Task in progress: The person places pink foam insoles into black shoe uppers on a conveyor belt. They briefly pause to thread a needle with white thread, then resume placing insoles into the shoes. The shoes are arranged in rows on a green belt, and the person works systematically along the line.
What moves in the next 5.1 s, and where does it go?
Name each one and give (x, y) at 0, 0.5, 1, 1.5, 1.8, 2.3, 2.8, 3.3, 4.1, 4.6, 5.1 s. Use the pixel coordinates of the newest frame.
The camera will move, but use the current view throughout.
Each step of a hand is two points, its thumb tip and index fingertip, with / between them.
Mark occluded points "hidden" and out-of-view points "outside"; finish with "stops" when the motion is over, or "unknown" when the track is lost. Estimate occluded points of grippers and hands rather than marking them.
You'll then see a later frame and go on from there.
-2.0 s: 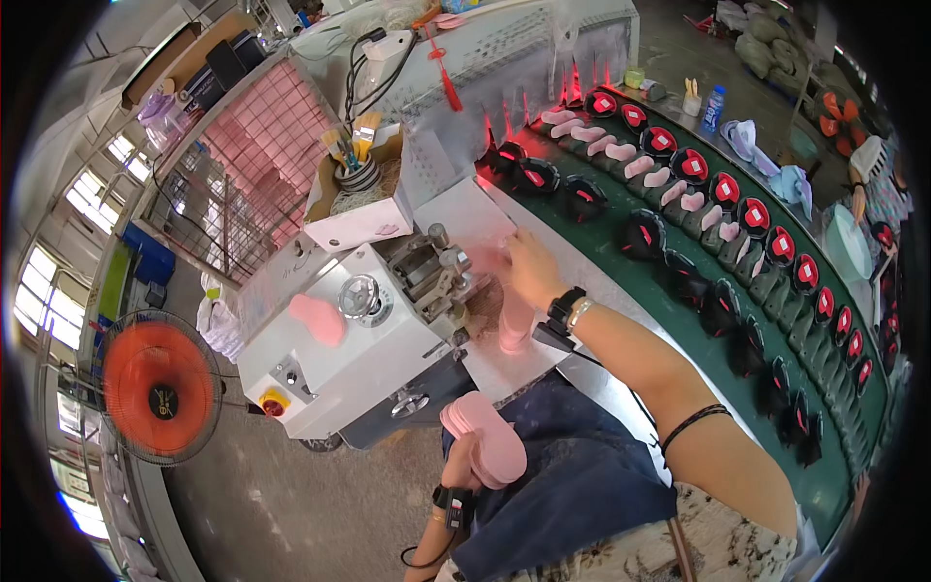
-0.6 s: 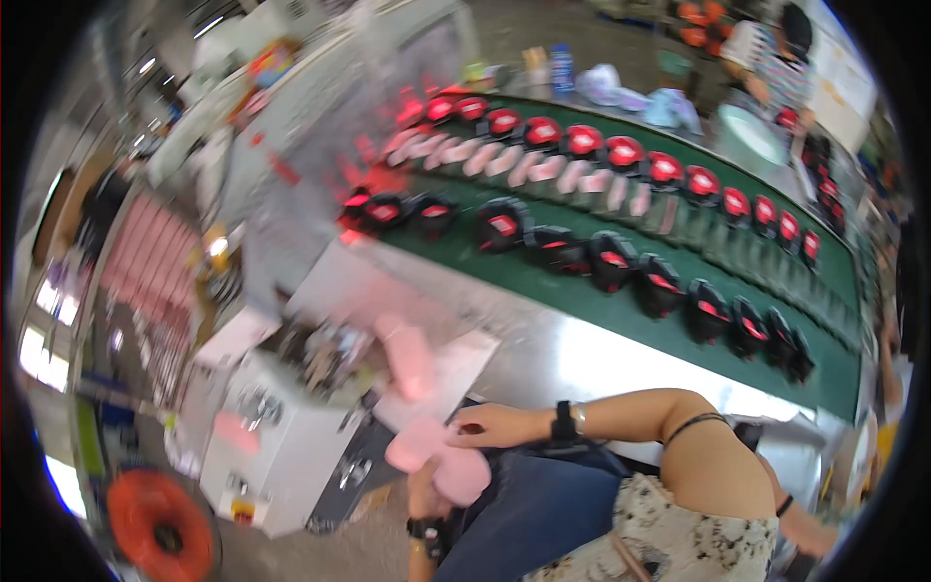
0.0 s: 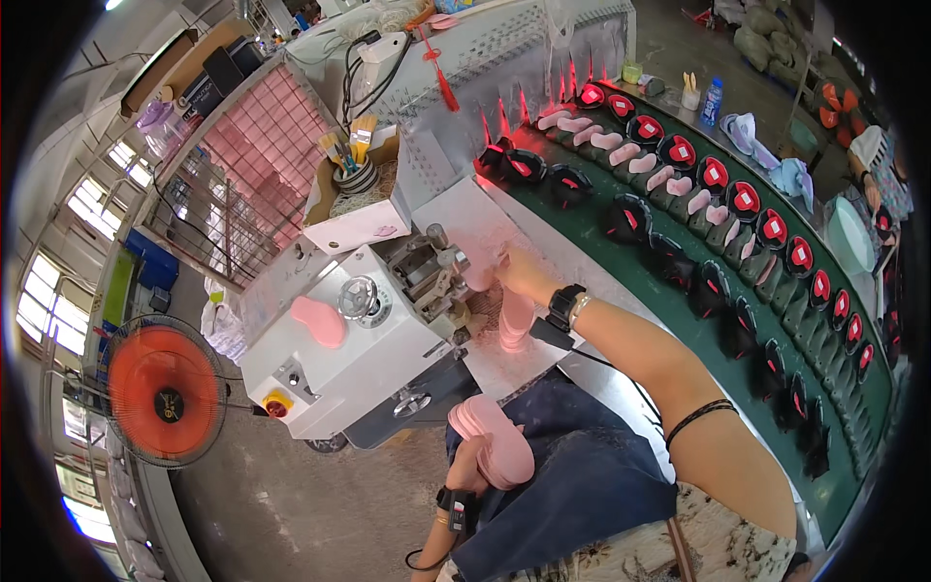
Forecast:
stack of pink insoles: (493, 441) (488, 441) (492, 427) (509, 423) (493, 435) (490, 443) (481, 442) (498, 430) (488, 452) (492, 455) (483, 443)
pink foam insole: (482, 262) (500, 220) (785, 284) (781, 257) stops
pink foam insole: hidden hidden hidden hidden (518, 359) (487, 249) (522, 201) (789, 296) (785, 278) stops
pink foam insole: hidden hidden hidden hidden hidden hidden hidden hidden (520, 339) (495, 261) (590, 221)
left hand: (489, 440)/(504, 422) (480, 439)/(491, 426) (478, 416)/(504, 425) (508, 413)/(514, 406) (490, 421)/(500, 408) (484, 434)/(497, 422) (467, 440)/(476, 431) (489, 419)/(511, 422) (486, 440)/(495, 431) (490, 450)/(503, 435) (469, 436)/(491, 439)
right hand: (494, 268)/(499, 259) (487, 236)/(491, 245) (766, 296)/(773, 294) (578, 339)/(580, 339) (525, 378)/(524, 369) (507, 267)/(511, 240) (519, 223)/(518, 230) (779, 312)/(783, 307) (524, 325)/(530, 334) (508, 255)/(516, 252) (578, 233)/(575, 237)

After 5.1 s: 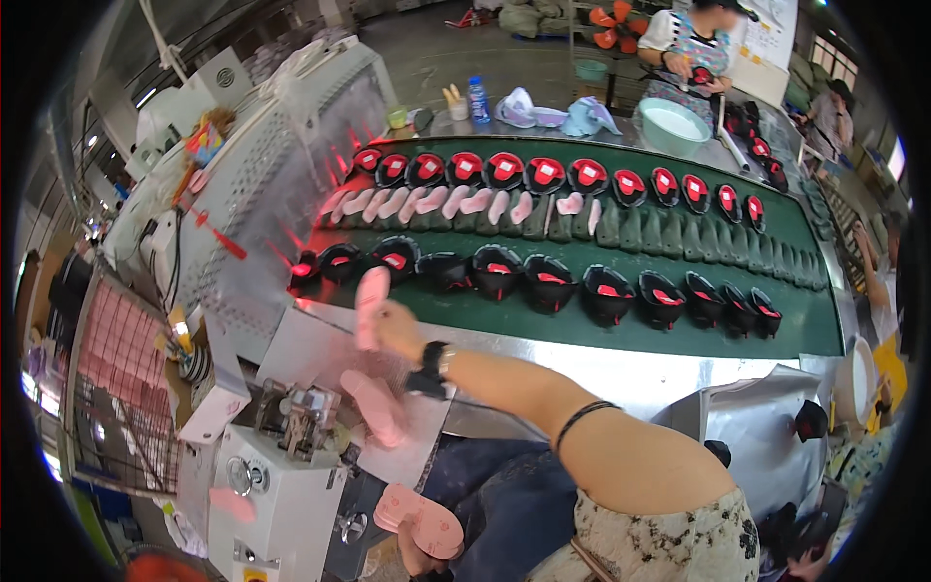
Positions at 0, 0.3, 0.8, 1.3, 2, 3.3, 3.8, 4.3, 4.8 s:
stack of pink insoles: (420, 519) (426, 511) (437, 494) (429, 524) (420, 534) (427, 518) (434, 531) (430, 536) (427, 515)
pink foam insole: (371, 306) (603, 229) (604, 212) stops
pink foam insole: hidden hidden hidden (365, 421) (310, 369) (626, 220) stops
pink foam insole: hidden hidden hidden hidden hidden (405, 469) (326, 382) (333, 340) (652, 228)
left hand: (404, 521)/(425, 512) (407, 509)/(429, 505) (432, 492)/(432, 475) (412, 520)/(423, 502) (408, 532)/(415, 515) (422, 507)/(431, 500) (422, 528)/(435, 511) (419, 532)/(428, 515) (407, 511)/(427, 503)
right hand: (372, 318)/(374, 321) (592, 247)/(600, 241) (455, 354)/(461, 359) (374, 408)/(372, 398) (320, 375)/(329, 370) (421, 474)/(434, 465) (354, 395)/(353, 376) (335, 350)/(344, 355) (643, 252)/(647, 246)

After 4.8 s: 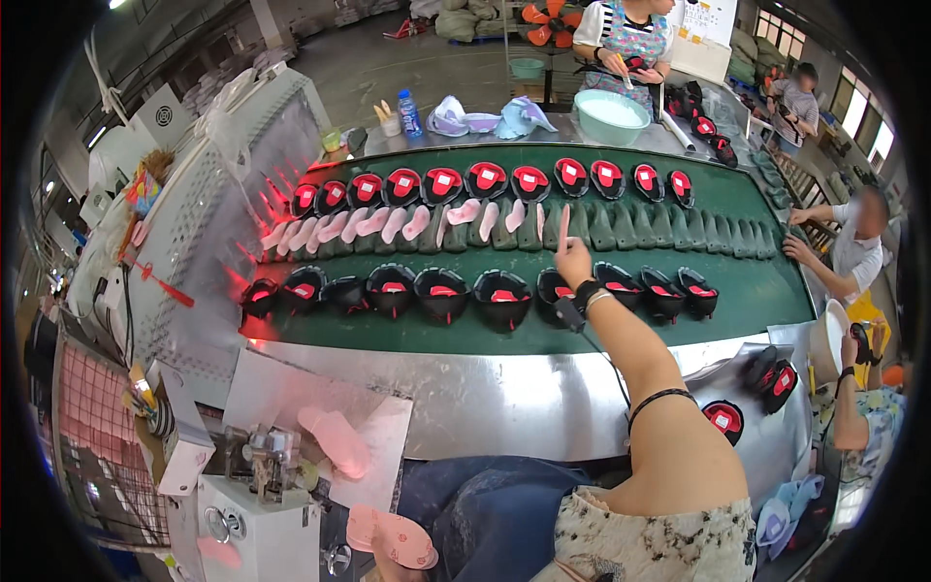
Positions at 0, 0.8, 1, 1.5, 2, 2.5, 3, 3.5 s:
stack of pink insoles: (393, 535) (384, 539) (398, 548) (399, 552) (402, 543) (409, 529) (409, 553) (416, 560)
pink foam insole: hidden (349, 485) (312, 443) (289, 435) (438, 275) (576, 225) stops
pink foam insole: hidden hidden hidden hidden hidden hidden (363, 484) (288, 418)
left hand: (373, 534)/(391, 524) (371, 534)/(376, 517) (384, 549)/(387, 529) (386, 553)/(392, 536) (390, 544)/(392, 536) (393, 526)/(410, 512) (389, 540)/(401, 534) (395, 556)/(411, 540)
right hand: (559, 250)/(563, 243) (370, 482)/(369, 475) (315, 432)/(309, 417) (290, 423)/(298, 415) (443, 282)/(445, 282) (553, 245)/(555, 233) (372, 479)/(372, 470) (308, 415)/(308, 398)

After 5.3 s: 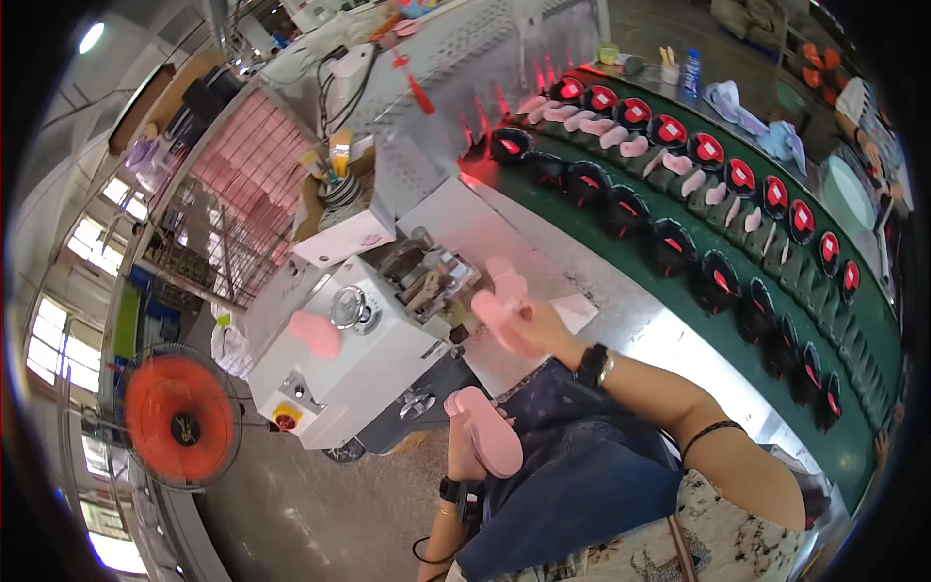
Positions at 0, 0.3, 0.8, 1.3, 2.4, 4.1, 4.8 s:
stack of pink insoles: (486, 431) (491, 435) (474, 440) (488, 422) (493, 447) (512, 431) (493, 452)
pink foam insole: (502, 322) (473, 269) (464, 235) (771, 261) (793, 263) stops
pink foam insole: hidden hidden hidden hidden (506, 318) (805, 274) (805, 274)
left hand: (466, 410)/(493, 406) (474, 415)/(501, 412) (457, 424)/(475, 422) (480, 413)/(493, 410) (476, 426)/(500, 420) (503, 420)/(523, 424) (473, 432)/(500, 426)
right hand: (505, 321)/(508, 314) (484, 270)/(483, 254) (464, 250)/(472, 255) (756, 274)/(761, 273) (512, 308)/(515, 302) (744, 263)/(746, 253) (505, 299)/(506, 283)

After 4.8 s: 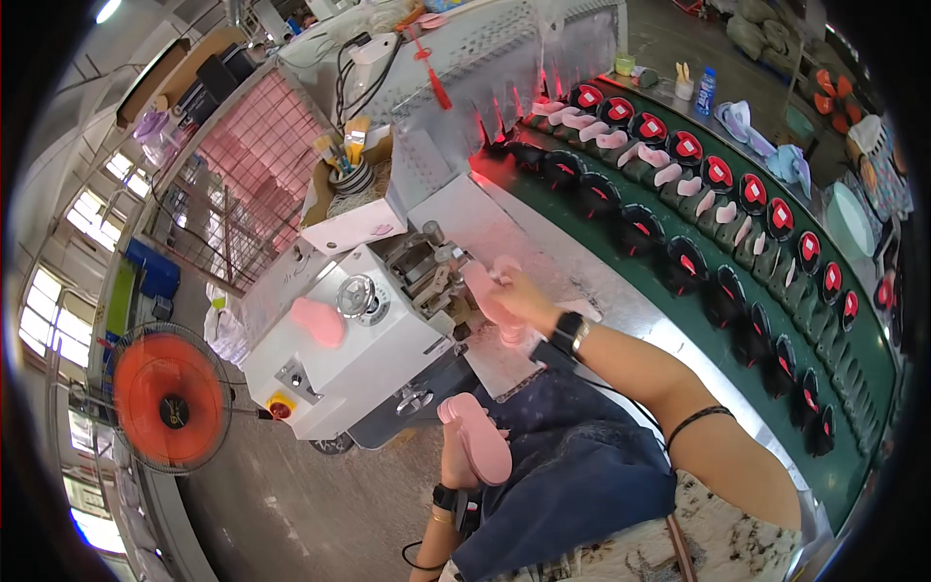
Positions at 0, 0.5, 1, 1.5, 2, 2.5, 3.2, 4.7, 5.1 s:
stack of pink insoles: (477, 438) (472, 440) (483, 429) (490, 421) (499, 429) (482, 451) (489, 439) (492, 451) (484, 450)
pink foam insole: (490, 294) (469, 275) (666, 223) (799, 286) stops
pink foam insole: hidden hidden hidden hidden (525, 386) (477, 262) (604, 222) (806, 295) (806, 295)
left hand: (457, 418)/(484, 413) (455, 423)/(479, 418) (481, 437)/(478, 420) (480, 407)/(501, 416) (502, 412)/(508, 406) (462, 432)/(492, 430) (486, 443)/(489, 432) (469, 428)/(499, 424) (464, 433)/(490, 429)
right hand: (489, 290)/(490, 275) (474, 261)/(482, 259) (656, 236)/(656, 239) (783, 300)/(786, 294) (524, 383)/(531, 381) (500, 272)/(507, 263) (593, 233)/(591, 236) (506, 286)/(503, 272) (500, 262)/(509, 256)

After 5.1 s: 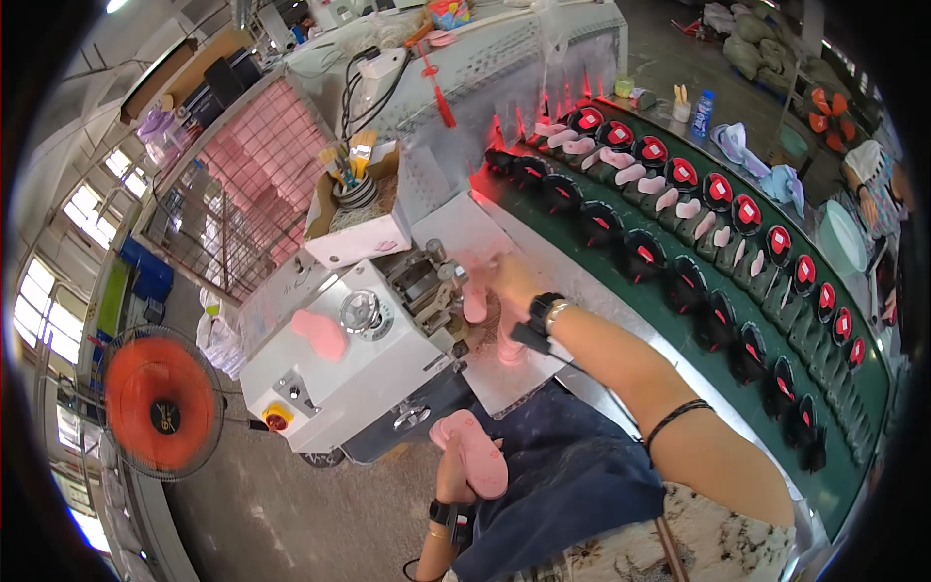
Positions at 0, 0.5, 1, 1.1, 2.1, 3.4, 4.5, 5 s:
stack of pink insoles: (471, 451) (484, 450) (553, 434) (541, 440) (478, 469) (520, 448) (479, 468) (491, 463)
pink foam insole: (476, 291) (655, 246) (805, 316) (796, 312) stops
pink foam insole: hidden hidden hidden hidden (493, 267) (803, 332) stops
pink foam insole: hidden hidden hidden hidden hidden hidden (502, 277) (577, 230)
left hand: (452, 434)/(477, 430) (467, 431)/(481, 441) (565, 420)/(532, 429) (545, 435)/(535, 439) (453, 444)/(485, 443) (522, 437)/(523, 447) (466, 450)/(486, 446) (491, 455)/(493, 460)
right hand: (485, 270)/(493, 265) (641, 259)/(649, 258) (785, 325)/(792, 316) (733, 290)/(735, 283) (509, 275)/(516, 260) (749, 304)/(753, 294) (523, 279)/(526, 268) (572, 245)/(578, 242)

